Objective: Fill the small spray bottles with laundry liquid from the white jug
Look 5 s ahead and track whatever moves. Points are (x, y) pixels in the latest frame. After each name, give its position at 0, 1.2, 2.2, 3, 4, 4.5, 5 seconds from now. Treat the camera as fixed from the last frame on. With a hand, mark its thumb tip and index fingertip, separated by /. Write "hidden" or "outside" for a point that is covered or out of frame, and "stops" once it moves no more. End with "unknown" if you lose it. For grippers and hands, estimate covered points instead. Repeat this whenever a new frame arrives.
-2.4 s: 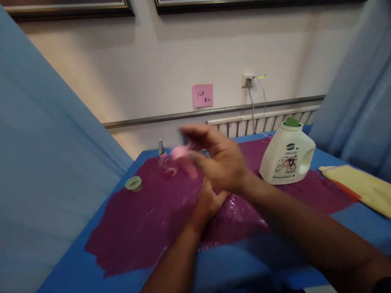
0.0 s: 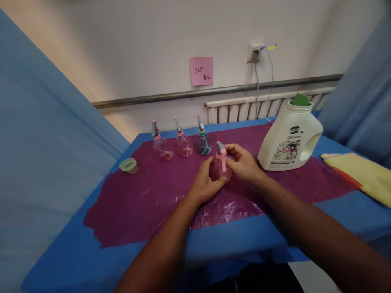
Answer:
clear pink spray bottle: (221, 171) (219, 171) (220, 171) hidden (216, 171) (223, 174) (235, 148)
pink and grey sprayer head: (222, 152) (217, 149) (219, 144) (219, 145) (218, 145) (225, 146) (239, 123)
left hand: (225, 178)/(217, 157) (224, 175)/(215, 151) (226, 175)/(214, 149) unknown
right hand: (218, 158)/(221, 151) (214, 159)/(221, 153) (219, 157)/(220, 138) (217, 158)/(220, 137) (217, 159)/(221, 140) (221, 159)/(223, 154) (234, 132)/(237, 128)

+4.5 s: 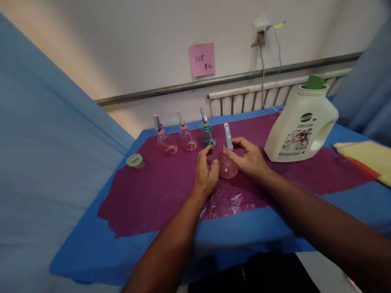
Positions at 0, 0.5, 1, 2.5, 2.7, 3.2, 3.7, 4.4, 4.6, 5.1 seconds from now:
clear pink spray bottle: (228, 167) (238, 140) (234, 135) stops
pink and grey sprayer head: (229, 138) (243, 113) (238, 111) (235, 110) stops
teal spray bottle: (208, 137) (208, 137) (208, 137) (220, 167) (218, 167) (216, 166) (214, 164) (216, 166) stops
green and grey sprayer head: (204, 117) (204, 117) (204, 117) (224, 143) (221, 143) (219, 143) (215, 141) (217, 144) stops
left hand: (216, 162)/(213, 147) (217, 161)/(221, 160) (218, 161)/(222, 160) (228, 168)/(221, 148) (226, 167)/(219, 149) (223, 167)/(217, 148) stops
right hand: (225, 152)/(227, 146) (238, 123)/(241, 119) (237, 120)/(241, 113) (220, 156)/(224, 148) (218, 157)/(222, 149) (216, 155)/(219, 149) (218, 155)/(220, 138) (222, 157)/(222, 138) (218, 156)/(223, 140) (217, 157)/(222, 140)

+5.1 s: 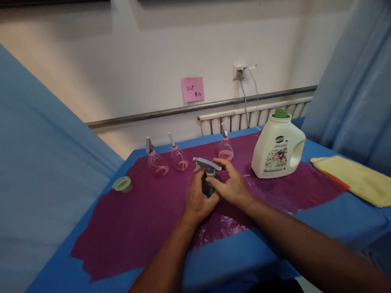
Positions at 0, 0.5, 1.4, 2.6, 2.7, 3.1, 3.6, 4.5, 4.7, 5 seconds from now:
teal spray bottle: (208, 187) (209, 188) (208, 187) (210, 185) (214, 187) (216, 186) (219, 185) (221, 185) (218, 184) (215, 182)
green and grey sprayer head: (208, 165) (208, 165) (208, 164) (213, 162) (226, 149) (246, 124) (180, 185) (130, 232) stops
left hand: (217, 187)/(208, 169) (217, 187)/(208, 169) (215, 187)/(210, 173) (217, 188)/(211, 173) (218, 190)/(211, 174) (222, 192)/(214, 174) (230, 196)/(215, 171) (230, 196)/(215, 170) (226, 193)/(211, 169) (222, 191)/(208, 168)
right hand: (209, 178)/(213, 161) (209, 177)/(213, 160) (210, 176)/(212, 163) (211, 173)/(213, 166) (219, 163)/(224, 154) (221, 154)/(242, 125) (146, 232)/(141, 239) (136, 234)/(115, 227) (154, 244)/(130, 239) (224, 224)/(209, 216)

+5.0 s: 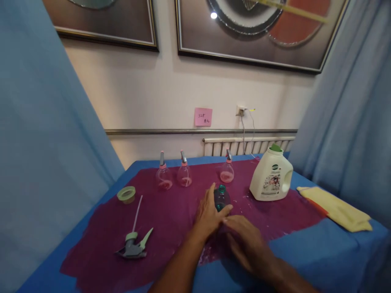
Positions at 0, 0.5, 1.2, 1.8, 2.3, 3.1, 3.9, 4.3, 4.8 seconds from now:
teal spray bottle: (221, 199) (219, 198) (216, 195) (214, 195) (213, 196) (211, 198) (214, 201) (213, 200) (216, 201)
left hand: (229, 207)/(215, 185) (224, 204)/(212, 186) (222, 199)/(209, 184) (220, 199)/(209, 184) (217, 198)/(208, 184) (215, 199)/(205, 184) (215, 207)/(207, 188) (216, 206)/(208, 188) (217, 209)/(210, 189)
right hand: (234, 237)/(223, 225) (271, 215)/(268, 208) (270, 216)/(268, 213) (269, 215)/(266, 212) (266, 215)/(262, 213) (266, 217)/(259, 215) (265, 220)/(259, 217) (291, 191)/(290, 187) (278, 174)/(276, 176)

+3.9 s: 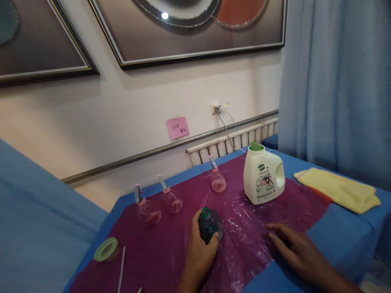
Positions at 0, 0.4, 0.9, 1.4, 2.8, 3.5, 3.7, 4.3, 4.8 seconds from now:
left hand: (213, 234)/(201, 212) (214, 232)/(201, 210) (215, 236)/(204, 212) (217, 234)/(205, 210) (217, 229)/(203, 208) (220, 231)/(207, 210) (221, 232)/(209, 212) (219, 231)/(208, 209) (218, 231)/(206, 208)
right hand: (270, 236)/(263, 230) (288, 192)/(287, 183) (272, 170)/(271, 171) (273, 169)/(273, 172) (275, 171)/(277, 171) stops

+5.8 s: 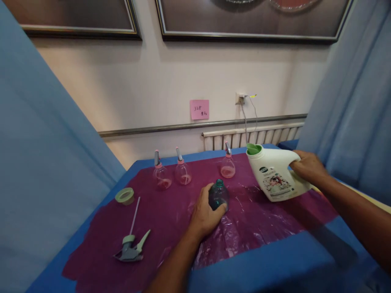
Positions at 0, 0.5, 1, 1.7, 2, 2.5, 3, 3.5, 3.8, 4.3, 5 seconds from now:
white laundry liquid jug: (279, 173) (271, 177) (264, 175) (264, 174) (263, 175) stops
right hand: (290, 161)/(286, 163) (281, 162)/(278, 164) (277, 159)/(272, 158) (277, 159)/(272, 158) (274, 159)/(271, 158) (271, 160)/(266, 158) stops

